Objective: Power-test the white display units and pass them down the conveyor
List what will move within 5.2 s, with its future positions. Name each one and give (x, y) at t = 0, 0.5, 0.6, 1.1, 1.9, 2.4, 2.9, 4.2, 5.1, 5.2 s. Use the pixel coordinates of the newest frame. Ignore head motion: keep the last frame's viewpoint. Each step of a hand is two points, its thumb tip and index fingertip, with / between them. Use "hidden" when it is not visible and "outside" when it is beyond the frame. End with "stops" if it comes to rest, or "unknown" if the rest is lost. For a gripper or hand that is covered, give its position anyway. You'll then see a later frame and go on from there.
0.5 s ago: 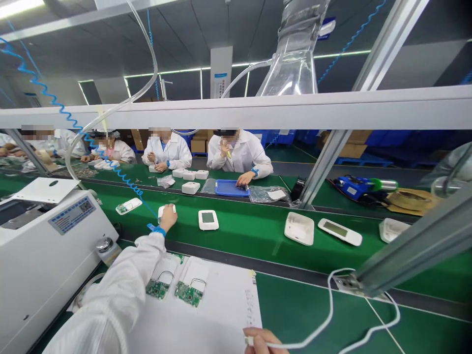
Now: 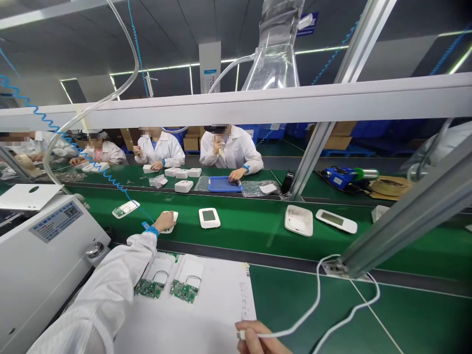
white display unit: (169, 221) (210, 247) (224, 273) (239, 292) (239, 294) (237, 294) (237, 295) stops
left hand: (186, 208)/(184, 207) (201, 242)/(199, 238) (214, 271)/(212, 261) (226, 303)/(222, 278) (235, 326)/(210, 275) (232, 332)/(205, 276) stops

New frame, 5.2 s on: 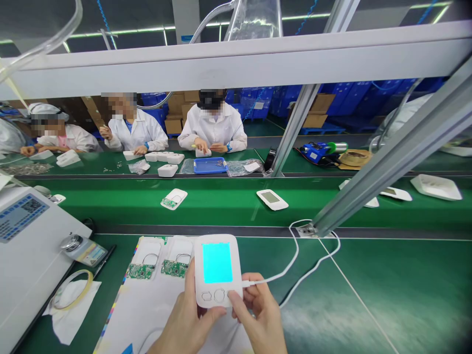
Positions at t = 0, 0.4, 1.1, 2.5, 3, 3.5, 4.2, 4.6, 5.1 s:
white display unit: (218, 270) (217, 271) (216, 271) (201, 262) (180, 198) stops
white display unit: (174, 199) (174, 199) (174, 199) (174, 199) (219, 196) (211, 227) (209, 272) (209, 279) (216, 270)
white power cable: (296, 249) (296, 250) (297, 251) (303, 262) (301, 259) (299, 255) (296, 256) (301, 261) (299, 252)
left hand: (219, 300)/(192, 254) (216, 293)/(195, 256) (214, 288)/(194, 254) (194, 261)/(194, 253) (214, 195)/(212, 192) (201, 220)/(216, 225) (213, 277)/(219, 261) (215, 283)/(222, 274) (219, 296)/(194, 252)
right hand: (232, 286)/(240, 283) (231, 287)/(237, 284) (236, 287)/(237, 283) (243, 285)/(231, 286) unknown

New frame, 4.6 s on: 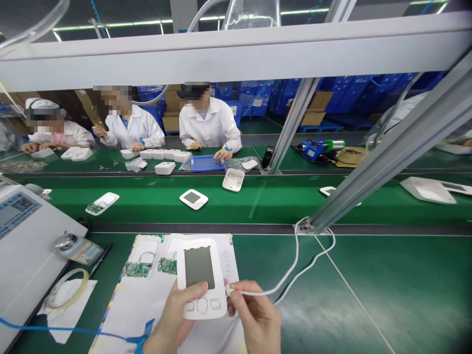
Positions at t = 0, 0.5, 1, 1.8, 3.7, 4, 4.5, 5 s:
white display unit: (201, 278) (210, 267) (210, 267) (210, 268) (226, 262) (218, 266) (216, 270) (212, 271)
white power cable: (296, 258) (295, 249) (295, 248) (294, 247) (306, 255) (300, 249) stops
left hand: (210, 281)/(218, 272) (215, 293)/(191, 250) (215, 297)/(186, 249) (217, 298)/(191, 246) (207, 266)/(215, 262) (222, 290)/(197, 251) (223, 296)/(191, 253) (212, 282)/(188, 252)
right hand: (234, 286)/(229, 290) (234, 280)/(235, 277) (231, 283)/(235, 276) (230, 282)/(235, 278) (245, 279)/(246, 275) (236, 281)/(238, 278) (232, 283)/(241, 281) (234, 283)/(237, 278)

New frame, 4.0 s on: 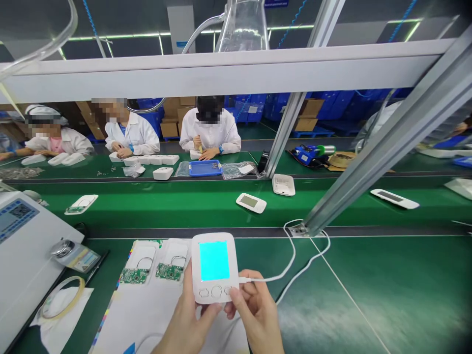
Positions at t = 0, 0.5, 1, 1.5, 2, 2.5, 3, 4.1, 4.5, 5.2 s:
white display unit: (215, 267) (212, 272) (208, 273) (209, 272) (211, 271) (211, 272) (206, 270) (214, 200) stops
white display unit: (173, 261) (173, 261) (173, 261) (173, 261) (173, 261) (173, 261) (173, 261) (217, 319) (222, 321) (208, 272)
left hand: (220, 293)/(195, 255) (221, 299)/(190, 258) (210, 285)/(187, 257) (208, 286)/(184, 257) (205, 286)/(185, 257) (198, 288)/(184, 256) (192, 270)/(191, 253) (213, 279)/(213, 270) (208, 350)/(211, 304) (204, 276)/(207, 267)
right hand: (234, 284)/(236, 281) (230, 286)/(239, 284) (231, 286)/(234, 281) (233, 286)/(234, 278) (233, 287)/(233, 280) (235, 286)/(234, 279) (244, 283)/(230, 288) (237, 283)/(220, 289) (244, 282)/(230, 292) (240, 288)/(233, 290)

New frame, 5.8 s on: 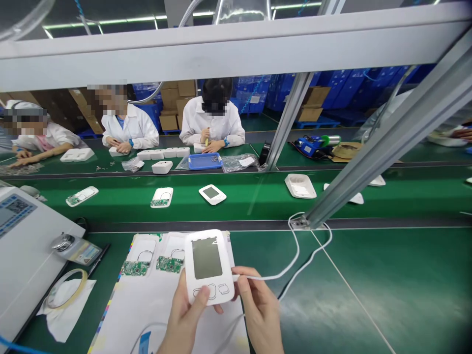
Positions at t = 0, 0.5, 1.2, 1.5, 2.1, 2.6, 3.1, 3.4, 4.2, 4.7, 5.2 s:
white display unit: (209, 266) (218, 257) (214, 261) (212, 262) (211, 266) (211, 267) (211, 266) (211, 267) (211, 268) stops
white display unit: (162, 197) (167, 198) (163, 256) stops
white power cable: (298, 248) (293, 243) (293, 246) (294, 245) (292, 243) stops
left hand: (210, 284)/(210, 263) (177, 195)/(175, 191) (186, 260)/(195, 247) (216, 290)/(191, 250) (220, 293)/(181, 253) (219, 291)/(184, 254) (220, 293)/(182, 254) (219, 294)/(182, 255) (221, 296)/(187, 254) (207, 282)/(180, 254) (206, 284)/(181, 254)
right hand: (239, 276)/(231, 275) (238, 270)/(239, 271) (235, 274)/(235, 274) (234, 277)/(233, 273) (234, 280)/(234, 277) (229, 281)/(234, 277) (228, 282)/(234, 276) (228, 281)/(233, 277) (229, 281)/(234, 279) (233, 282)/(231, 277) (233, 281)/(232, 279)

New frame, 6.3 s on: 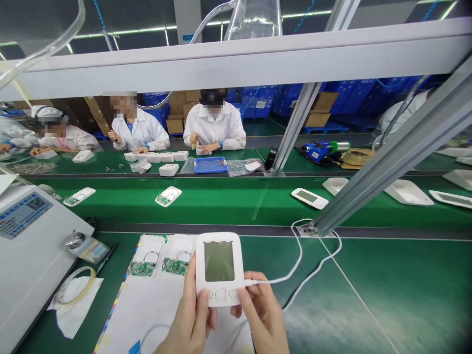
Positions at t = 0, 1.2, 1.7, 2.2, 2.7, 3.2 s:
white display unit: (220, 268) (193, 264) (147, 192) stops
white display unit: (168, 196) (168, 196) (188, 195) (200, 245) (211, 270) (215, 270)
left hand: (204, 287)/(193, 256) (182, 261)/(178, 249) (188, 188)/(188, 186) (193, 237)/(212, 242) (215, 277)/(223, 267) (214, 271)/(207, 251)

